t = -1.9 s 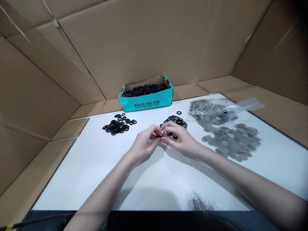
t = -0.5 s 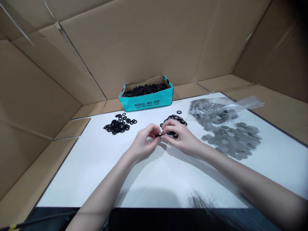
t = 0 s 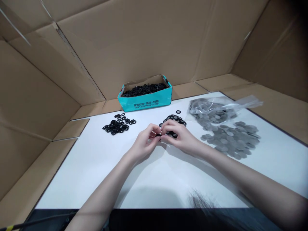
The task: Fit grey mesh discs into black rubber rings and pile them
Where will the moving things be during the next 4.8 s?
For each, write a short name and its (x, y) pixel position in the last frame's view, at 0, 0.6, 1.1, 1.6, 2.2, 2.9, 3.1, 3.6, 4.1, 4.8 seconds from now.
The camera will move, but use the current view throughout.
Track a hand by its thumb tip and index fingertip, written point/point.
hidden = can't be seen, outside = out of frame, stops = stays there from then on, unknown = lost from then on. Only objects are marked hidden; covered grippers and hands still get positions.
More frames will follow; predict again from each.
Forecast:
black rubber ring: (159, 135) (158, 136) (159, 134) (160, 135) (163, 131) hidden hidden hidden hidden hidden
grey mesh disc: hidden hidden hidden hidden hidden hidden hidden hidden (216, 125) (179, 126)
left hand: (160, 137)/(160, 135) (160, 138)/(159, 134) (161, 139)/(160, 130) (164, 140)/(163, 129) (156, 133)/(160, 123) (124, 127)/(128, 124) (123, 126)/(127, 123) (124, 121)/(130, 118) (125, 121)/(131, 117) (151, 127)/(150, 123)
right hand: (162, 136)/(164, 139) (161, 135)/(162, 138) (162, 133)/(163, 137) (159, 136)/(162, 138) (163, 130)/(163, 131) (177, 120)/(175, 119) (178, 118)/(176, 118) (214, 127)/(211, 125) (216, 126)/(216, 124) (176, 124)/(179, 127)

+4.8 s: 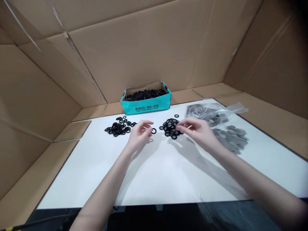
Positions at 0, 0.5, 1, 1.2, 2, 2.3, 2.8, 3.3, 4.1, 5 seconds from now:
black rubber ring: (154, 131) (161, 135) (162, 140) (161, 139) (161, 141) (162, 140) (162, 142) (162, 140) (161, 142) (162, 139)
grey mesh disc: (179, 128) (162, 133) (162, 137) stops
left hand: (153, 129)/(152, 125) (162, 134)/(159, 128) (163, 139)/(161, 131) (163, 138)/(161, 130) (160, 142)/(161, 138) (160, 141)/(160, 137) (161, 143)/(160, 141) (162, 141)/(159, 138) (156, 144)/(160, 143) (161, 141)/(161, 138)
right hand: (175, 126)/(178, 129) (161, 132)/(163, 134) (162, 137)/(164, 142) stops

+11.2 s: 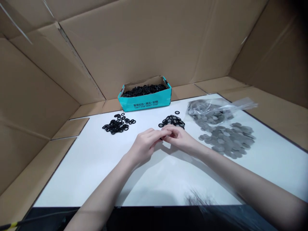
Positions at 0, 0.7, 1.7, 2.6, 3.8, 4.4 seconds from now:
grey mesh disc: hidden hidden hidden (216, 117) (158, 133) (157, 132)
left hand: (156, 140)/(170, 135) (135, 123)/(139, 121) (126, 127)/(128, 123) (127, 127)/(127, 124) (158, 136)/(159, 131) (158, 133)/(157, 130)
right hand: (161, 137)/(162, 138) (178, 118)/(176, 117) (208, 127)/(209, 125) (216, 115)/(216, 118) (158, 132)/(162, 136) (158, 132)/(160, 138)

